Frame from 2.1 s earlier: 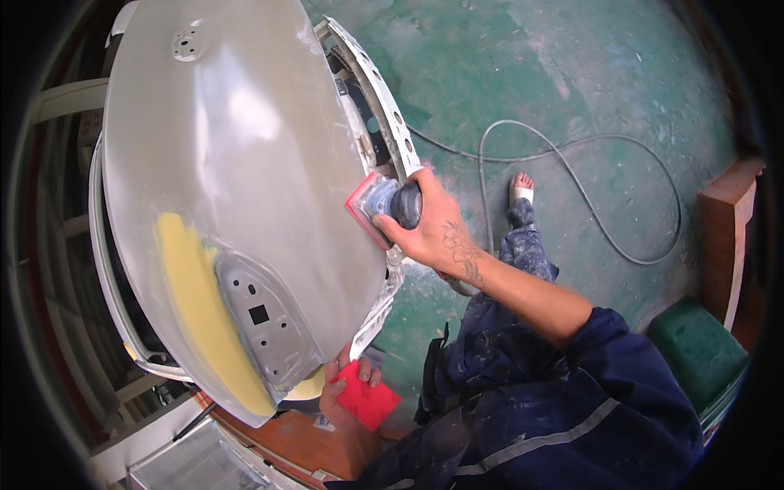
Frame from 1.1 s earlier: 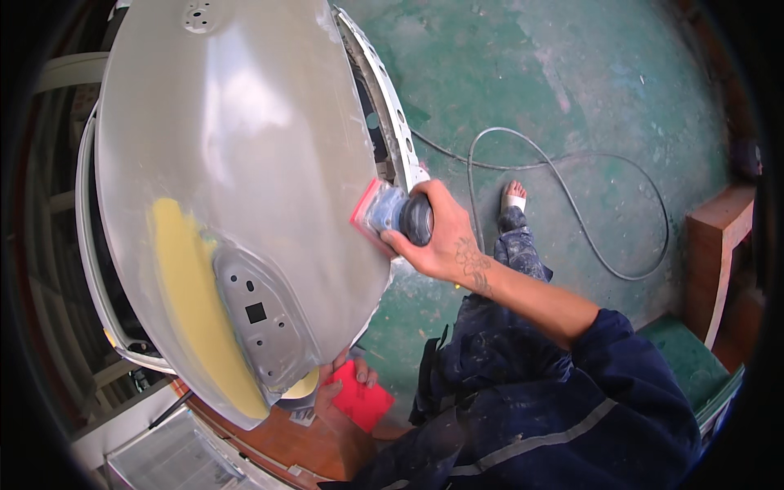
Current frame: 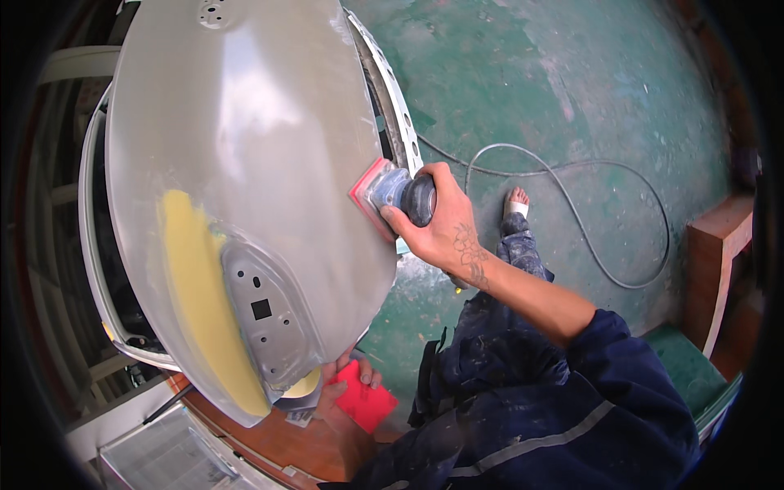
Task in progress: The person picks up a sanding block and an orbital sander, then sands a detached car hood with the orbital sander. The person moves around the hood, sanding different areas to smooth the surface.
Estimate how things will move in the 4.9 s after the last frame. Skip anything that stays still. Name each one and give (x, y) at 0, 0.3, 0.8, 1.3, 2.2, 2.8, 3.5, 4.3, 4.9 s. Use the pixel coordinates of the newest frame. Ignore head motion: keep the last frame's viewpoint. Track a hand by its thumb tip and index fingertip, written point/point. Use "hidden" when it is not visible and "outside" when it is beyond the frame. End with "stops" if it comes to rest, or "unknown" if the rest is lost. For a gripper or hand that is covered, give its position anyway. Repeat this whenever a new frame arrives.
orbital sander with red pad: (391, 194) (388, 179) (368, 165) (357, 211) (359, 132) (353, 165) (380, 229) (366, 152) (366, 248)
red sanding block: (364, 397) (364, 396) (365, 397) (367, 397) (402, 355) (400, 358) (394, 358) (392, 358) (389, 364)
left hand: (335, 384)/(340, 363) (335, 384)/(341, 364) (339, 384)/(347, 359) (342, 383)/(348, 373) (352, 333)/(382, 314) (346, 340)/(381, 319) (339, 338)/(378, 316) (339, 337)/(378, 314) (333, 342)/(376, 315)
right hand: (387, 209)/(419, 175) (387, 194)/(420, 159) (367, 186)/(398, 146) (360, 237)/(389, 191) (358, 151)/(384, 111) (356, 179)/(380, 130) (382, 249)/(400, 202) (368, 176)/(391, 135) (378, 283)/(386, 240)

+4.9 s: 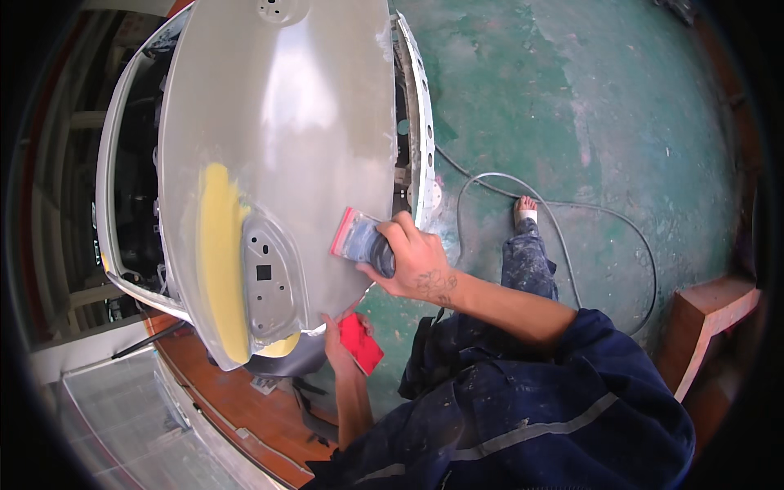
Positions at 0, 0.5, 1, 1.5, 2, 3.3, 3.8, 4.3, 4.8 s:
orbital sander with red pad: (363, 241) (350, 269) (373, 280) (390, 227) (398, 243) (395, 196) (397, 238) (397, 242) (395, 221)
left hand: (316, 314)/(358, 300) (308, 318)/(356, 302) (300, 324)/(352, 298) (307, 321)/(353, 297) (312, 321)/(348, 295) (311, 319)/(348, 294) (308, 321)/(349, 296) (308, 321)/(341, 296) (310, 320)/(342, 295)
right hand: (366, 272)/(380, 239) (361, 293)/(366, 263) (378, 302)/(385, 271) (389, 248)/(409, 213) (398, 262)/(416, 229) (391, 203)/(423, 179) (393, 256)/(416, 223) (393, 258)/(414, 226) (391, 237)/(416, 207)

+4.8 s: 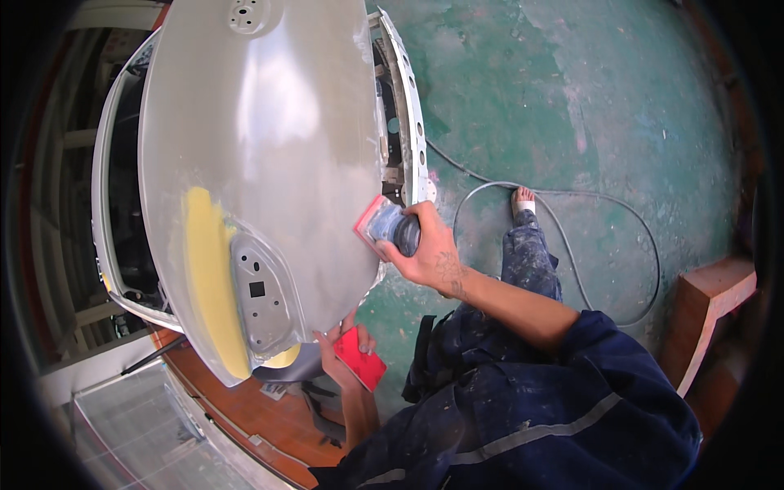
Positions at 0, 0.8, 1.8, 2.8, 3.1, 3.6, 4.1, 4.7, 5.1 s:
orbital sander with red pad: (387, 227) (389, 161) (373, 186) (378, 109) (378, 105) (379, 123) (390, 172) (389, 105) (386, 98)
red sanding block: (360, 359) (360, 356) (371, 355) (376, 345) (378, 341) stops
gray car hood panel with yellow filler: (260, 152) (259, 150) (259, 132) (265, 132) (268, 128) stops
left hand: (309, 331)/(340, 303) (309, 330)/(346, 303) (310, 341)/(344, 326) (320, 322)/(344, 317) stops
right hand: (385, 244)/(408, 211) (382, 174)/(416, 152) (383, 207)/(391, 165) (373, 123)/(399, 93) (373, 126)/(400, 95) (378, 141)/(399, 104) (392, 192)/(407, 152) (386, 121)/(408, 92) (382, 111)/(407, 86)

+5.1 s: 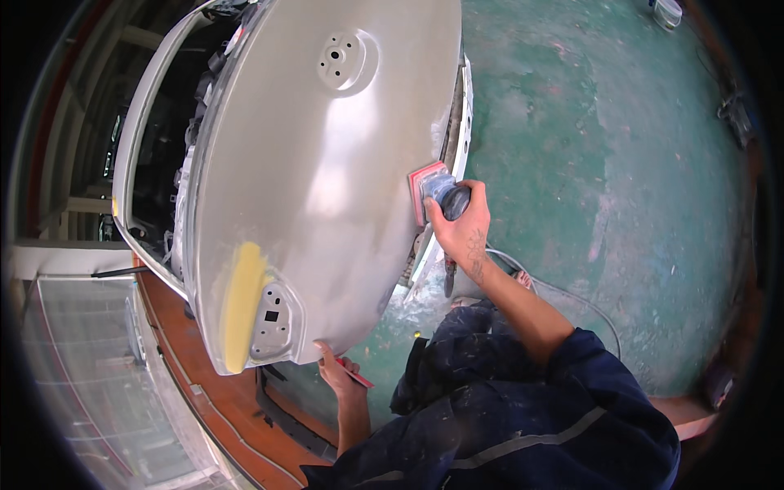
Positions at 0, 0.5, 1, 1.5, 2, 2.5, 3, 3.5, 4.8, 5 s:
orbital sander with red pad: (437, 192) (433, 188) (413, 236) (379, 236) (409, 150) (386, 216) (350, 219) (349, 210) (322, 267) (353, 189)
left hand: (313, 342)/(334, 348) (312, 344)/(332, 347) (311, 344)/(331, 343) (312, 344)/(332, 346) (312, 342)/(334, 344) (313, 344)/(333, 347) (319, 341)/(337, 348) (324, 340)/(341, 348) (322, 343)/(347, 345) (322, 346)/(350, 342)
right hand: (429, 204)/(459, 187) (425, 211)/(454, 187) (411, 262)/(431, 233) (380, 269)/(402, 239) (406, 168)/(434, 142) (394, 244)/(410, 206) (360, 243)/(376, 204) (354, 227)/(377, 189) (331, 290)/(346, 254) (353, 217)/(376, 184)

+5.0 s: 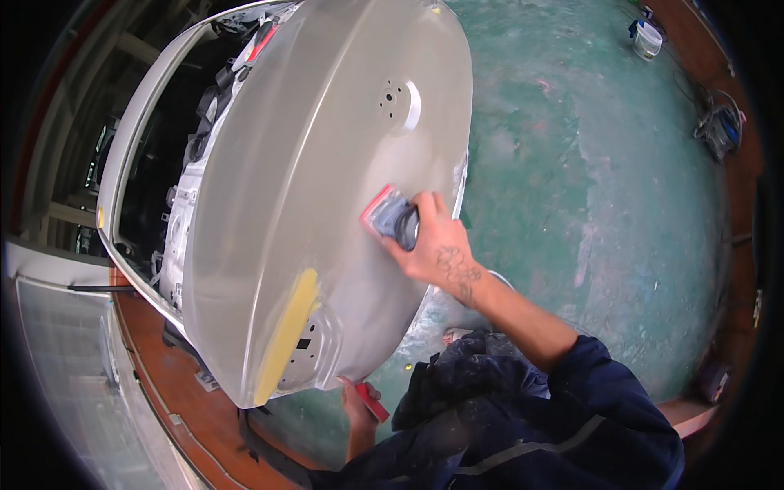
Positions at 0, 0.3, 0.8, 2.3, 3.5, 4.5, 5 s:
orbital sander with red pad: (392, 217) (374, 270) (421, 192) (372, 327) (366, 289) (396, 207) (435, 179)
red sanding block: (371, 402) (364, 403) (362, 405) (370, 406) (379, 403) (381, 393) (407, 370)
left hand: (335, 377)/(361, 371) (342, 371)/(365, 376) (343, 371)/(361, 377) (363, 372)/(368, 377) (365, 368)/(368, 372) (372, 366)/(371, 368) (386, 357)/(384, 356)
right hand: (391, 244)/(415, 213) (376, 293)/(400, 260) (414, 216)/(440, 192) (377, 348)/(384, 317) (372, 311)/(387, 276) (391, 225)/(422, 196) (428, 190)/(449, 166)

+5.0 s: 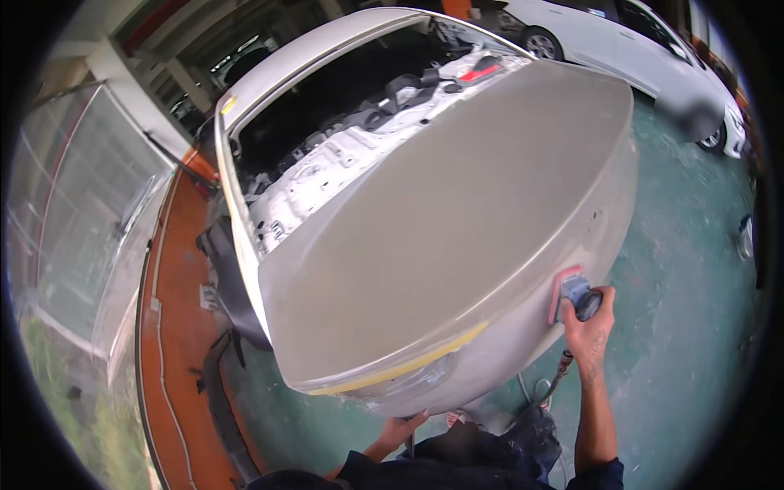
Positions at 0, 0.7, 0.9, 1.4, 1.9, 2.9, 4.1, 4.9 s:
orbital sander with red pad: (576, 296) (569, 288) (600, 240) (576, 274) (548, 323) (599, 249) (605, 251) (603, 265)
red sanding block: (435, 431) (488, 416) (487, 417) (477, 420) stops
gray car hood panel with yellow filler: (472, 239) (475, 229) (487, 235) (488, 227) (489, 226) (493, 226) (497, 228) (499, 230)
left hand: (425, 412)/(420, 409) (450, 397)/(473, 383) (446, 398)/(470, 384) (438, 399)/(468, 386) (430, 400)/(468, 388) stops
right hand: (566, 302)/(590, 291) (561, 308)/(584, 277) (596, 254)/(614, 233) (570, 291)/(590, 268) (544, 343)/(567, 313) (593, 256)/(614, 247) (598, 264)/(617, 251) (597, 276)/(616, 263)

